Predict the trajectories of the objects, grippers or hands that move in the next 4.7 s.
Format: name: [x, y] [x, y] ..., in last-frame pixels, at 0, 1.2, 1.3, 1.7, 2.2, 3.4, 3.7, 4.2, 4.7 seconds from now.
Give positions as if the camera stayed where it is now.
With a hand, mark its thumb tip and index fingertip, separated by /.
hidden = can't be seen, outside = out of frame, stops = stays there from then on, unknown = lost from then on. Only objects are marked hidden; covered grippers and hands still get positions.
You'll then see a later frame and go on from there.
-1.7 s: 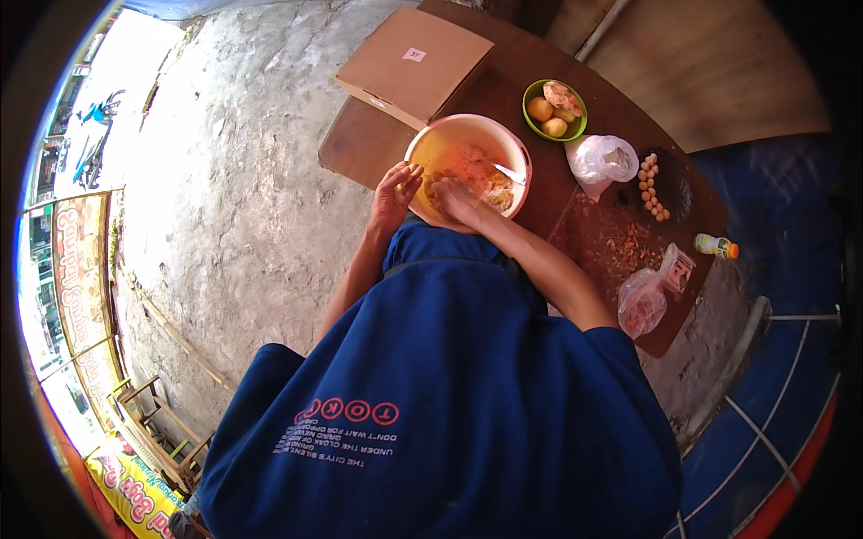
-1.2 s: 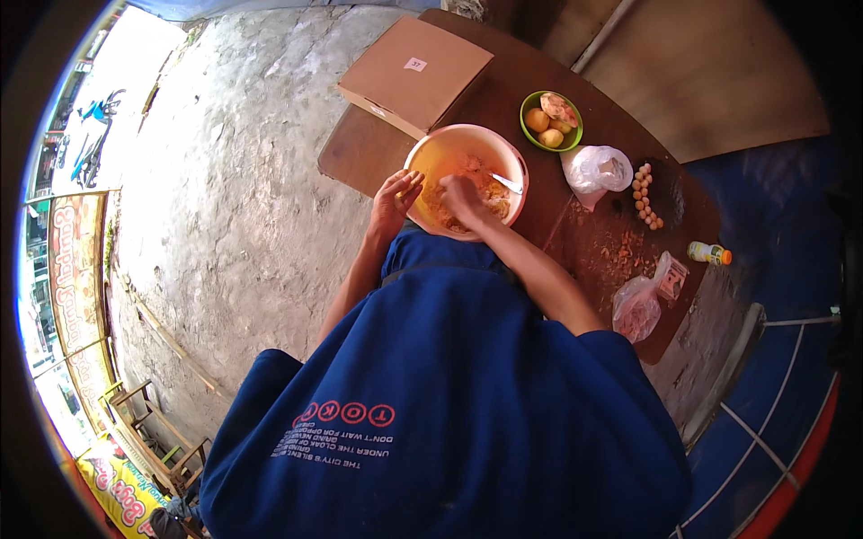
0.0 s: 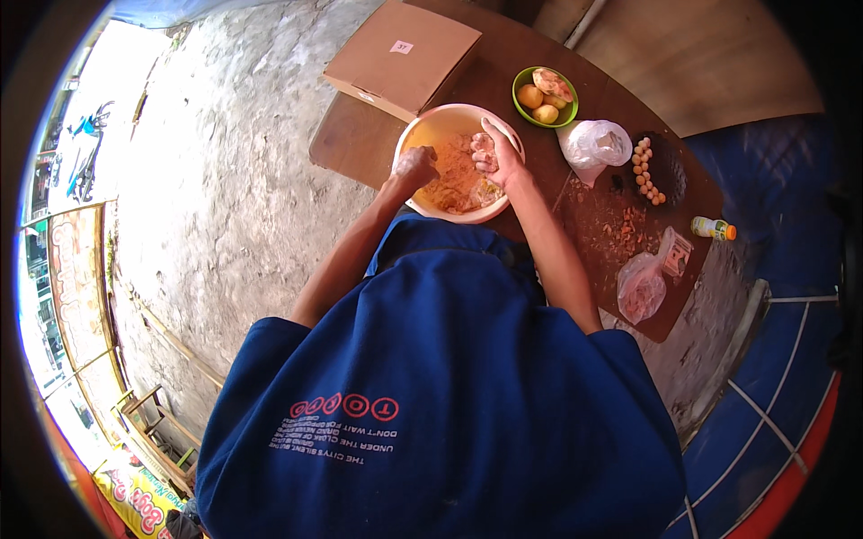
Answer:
small lump of dough: hidden hidden hidden hidden hidden [429, 162] [429, 156] [442, 142] [443, 144]
left hand: [434, 174]/[433, 163] [414, 144]/[409, 149] [413, 144]/[409, 149] [414, 144]/[411, 148] [416, 146]/[411, 149] [427, 133]/[430, 146] [434, 136]/[447, 123] [430, 106]/[461, 100] [428, 104]/[462, 104]
right hand: [480, 121]/[478, 138] [420, 190]/[419, 183] [421, 177]/[422, 175] [438, 167]/[438, 165] [429, 180]/[432, 182] [473, 161]/[466, 161] [477, 160]/[477, 164] [458, 122]/[445, 117] [447, 140]/[440, 139]

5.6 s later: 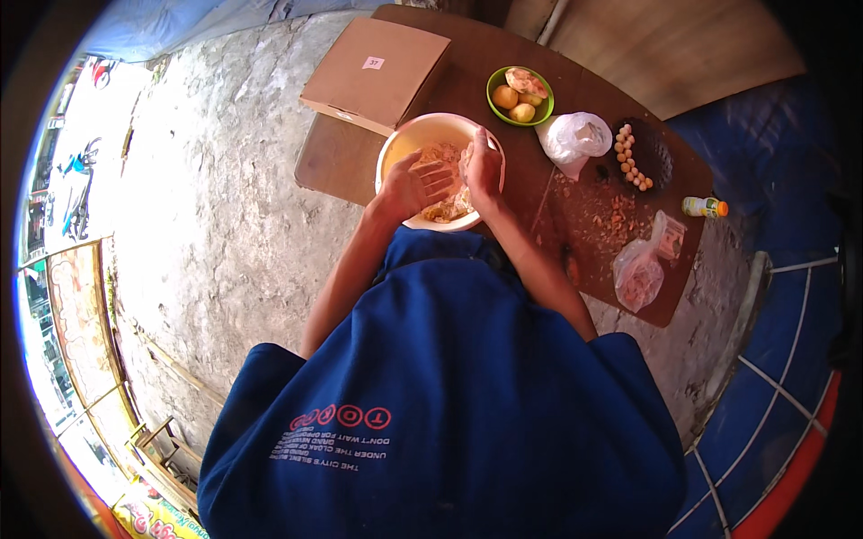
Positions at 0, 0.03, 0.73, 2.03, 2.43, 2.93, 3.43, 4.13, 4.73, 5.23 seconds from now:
small lump of dough: [467, 162] [466, 158] [421, 162] hidden hidden hidden [433, 171] [419, 169] [419, 161] hidden
left hand: [419, 149]/[445, 161] [421, 149]/[450, 161] [410, 123]/[409, 149] [390, 171]/[391, 161] [380, 171]/[383, 162] [383, 169]/[388, 162] [422, 148]/[438, 154] [412, 133]/[415, 143] [398, 123]/[431, 126] [391, 154]/[398, 163]
right hand: [473, 132]/[462, 158] [474, 130]/[462, 158] [460, 153]/[454, 152] [415, 215]/[416, 210] [408, 202]/[408, 198] [421, 173]/[428, 176] [438, 157]/[431, 152] [454, 145]/[457, 141] [441, 149]/[455, 132] [430, 185]/[427, 183]

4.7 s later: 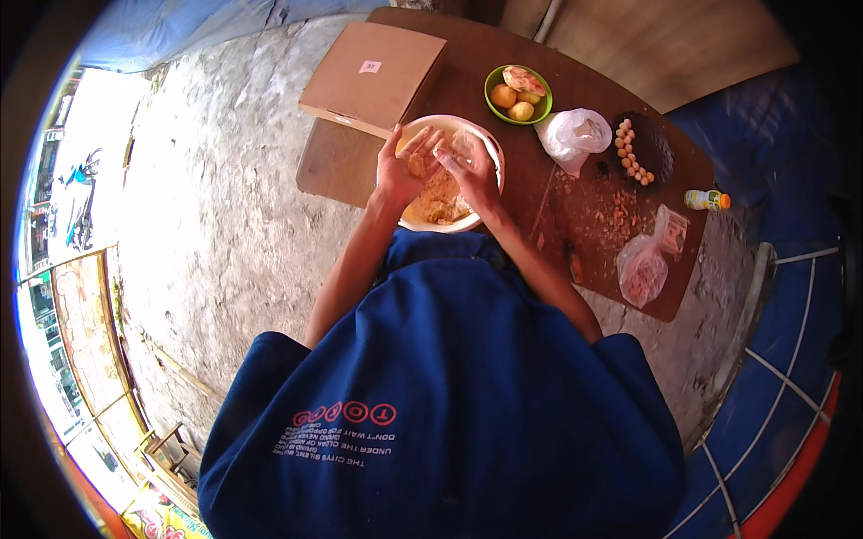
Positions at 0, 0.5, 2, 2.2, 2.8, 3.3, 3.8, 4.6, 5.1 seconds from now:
small lump of dough: [419, 163] hidden hidden hidden [426, 166] [437, 164] [449, 164] [449, 155] [452, 167]
left hand: [397, 126]/[430, 128] [391, 157]/[399, 166] [374, 161]/[385, 164] [372, 158]/[380, 159] [413, 135]/[432, 129] [424, 112]/[460, 125] [436, 118]/[478, 129] [437, 113]/[475, 117] [439, 112]/[476, 124]
right hand: [440, 151]/[454, 133] [431, 186]/[428, 185] [429, 176]/[426, 171] [423, 175]/[427, 169] [447, 180]/[430, 157] [450, 183]/[439, 159] [456, 155]/[455, 146] [463, 191]/[460, 156] [455, 171]/[456, 144]

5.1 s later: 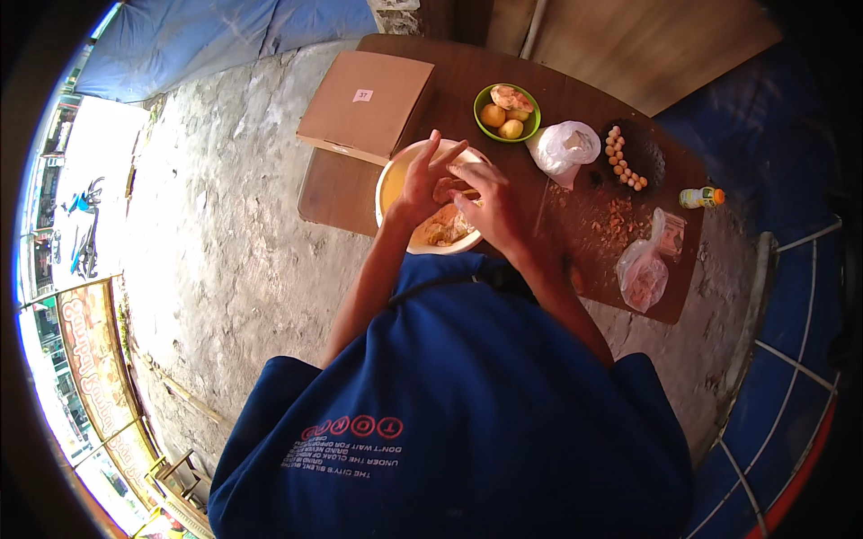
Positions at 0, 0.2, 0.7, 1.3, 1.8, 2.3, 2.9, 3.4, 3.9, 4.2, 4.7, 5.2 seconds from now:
small lump of dough: [446, 190] [431, 195] hidden hidden hidden [431, 204] hidden hidden hidden hidden hidden hidden
left hand: [430, 137]/[468, 146] [410, 151]/[443, 156] [365, 171]/[388, 168] [417, 158]/[444, 162] [428, 167]/[411, 141] [405, 154]/[397, 148] [406, 155]/[431, 156] [374, 145]/[423, 130] [392, 143]/[458, 123] [438, 160]/[422, 138] [399, 153]/[404, 153] [381, 185]/[400, 151]
right hand: [449, 194]/[449, 168] [433, 193]/[434, 182] [448, 159]/[425, 179] [438, 172]/[427, 171] [430, 177]/[416, 180] [419, 201]/[431, 196] [428, 164]/[423, 163] [426, 182]/[416, 179] [438, 170]/[437, 156] [444, 152]/[440, 148] [435, 172]/[418, 167] [399, 174]/[405, 162]

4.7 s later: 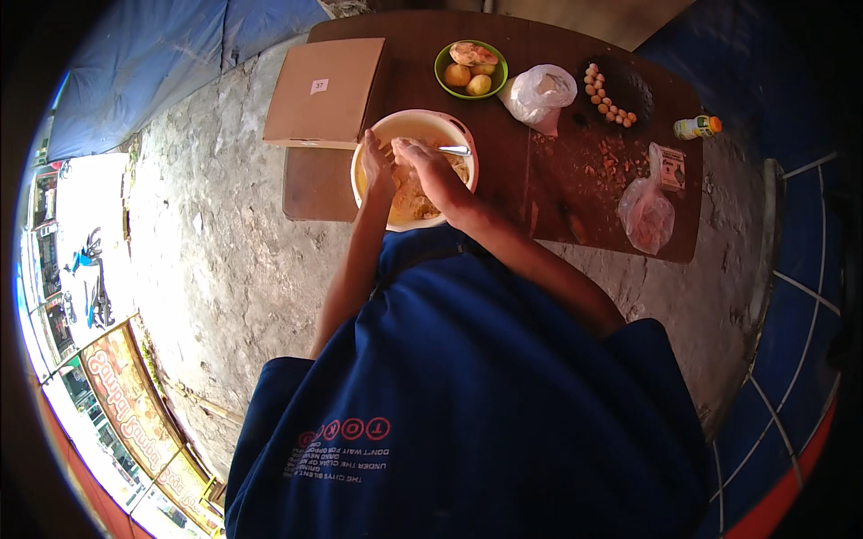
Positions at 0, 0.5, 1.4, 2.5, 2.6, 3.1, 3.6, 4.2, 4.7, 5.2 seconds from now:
knife with an orange-brown handle: [570, 220] [570, 220] [559, 204] [517, 224] [516, 227] [517, 224] [518, 222] [520, 220] [534, 221] [549, 222]
left hand: [367, 134]/[374, 132] [355, 171]/[367, 132] [448, 158]/[434, 147] [493, 197]/[478, 190] [493, 197]/[477, 188] [495, 195]/[475, 185] [494, 197]/[478, 189] [494, 197]/[481, 188] [505, 227]/[508, 223] [389, 182]/[399, 171]
right hand: [401, 146]/[385, 144] [364, 156]/[372, 142] [553, 209]/[565, 193] [514, 230]/[514, 227] [515, 231]/[515, 228] [516, 229]/[517, 227] [517, 229]/[519, 226] [520, 228]/[520, 223] [550, 204]/[568, 197] [534, 192]/[544, 181]

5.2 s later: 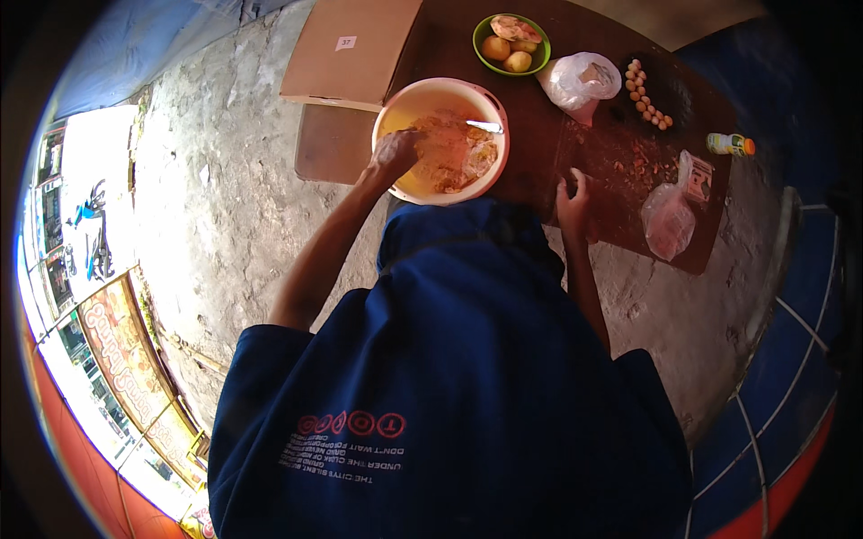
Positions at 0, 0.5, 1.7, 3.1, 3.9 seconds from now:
left hand: [411, 149]/[422, 139] [414, 147]/[419, 143] [467, 126]/[488, 128] [481, 139]/[487, 138] [468, 128]/[483, 133]
right hand: [560, 179]/[572, 169] [537, 176]/[545, 170] [531, 136]/[532, 131] [501, 145]/[506, 137] [486, 154]/[488, 131]

